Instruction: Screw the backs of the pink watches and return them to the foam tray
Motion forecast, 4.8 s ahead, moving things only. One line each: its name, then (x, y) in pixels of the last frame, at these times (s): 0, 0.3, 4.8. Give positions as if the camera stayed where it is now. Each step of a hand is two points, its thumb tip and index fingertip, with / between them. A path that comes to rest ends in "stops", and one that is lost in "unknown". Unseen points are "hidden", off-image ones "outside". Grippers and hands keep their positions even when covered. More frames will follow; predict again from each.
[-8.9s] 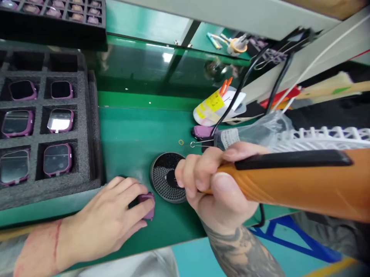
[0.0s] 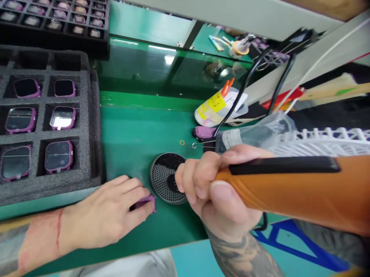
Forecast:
orange electric screwdriver: (280, 187) (274, 182) hidden
pink watch: (145, 202) (145, 202) outside
left hand: (145, 208)/(154, 205) (144, 207)/(151, 206) outside
right hand: (218, 184)/(235, 162) (212, 173)/(232, 151) unknown

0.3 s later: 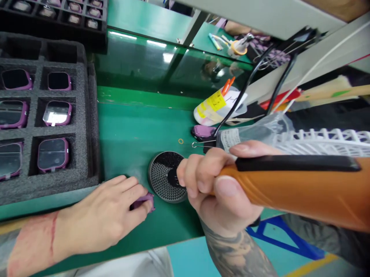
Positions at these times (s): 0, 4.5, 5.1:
pink watch: (143, 202) outside hidden
left hand: (143, 207)/(150, 205) outside outside

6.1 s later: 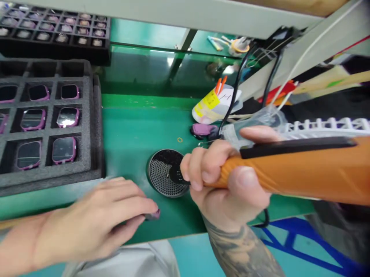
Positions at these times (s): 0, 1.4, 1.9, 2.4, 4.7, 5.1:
orange electric screwdriver: (283, 165) hidden hidden (196, 207) hidden (165, 200)
pink watch: (153, 214) (139, 195) (137, 194) hidden hidden hidden
left hand: (132, 206)/(152, 209) (141, 210)/(148, 205) (144, 206)/(141, 212) (145, 208)/(137, 215) (143, 203)/(142, 207) (144, 204)/(142, 206)

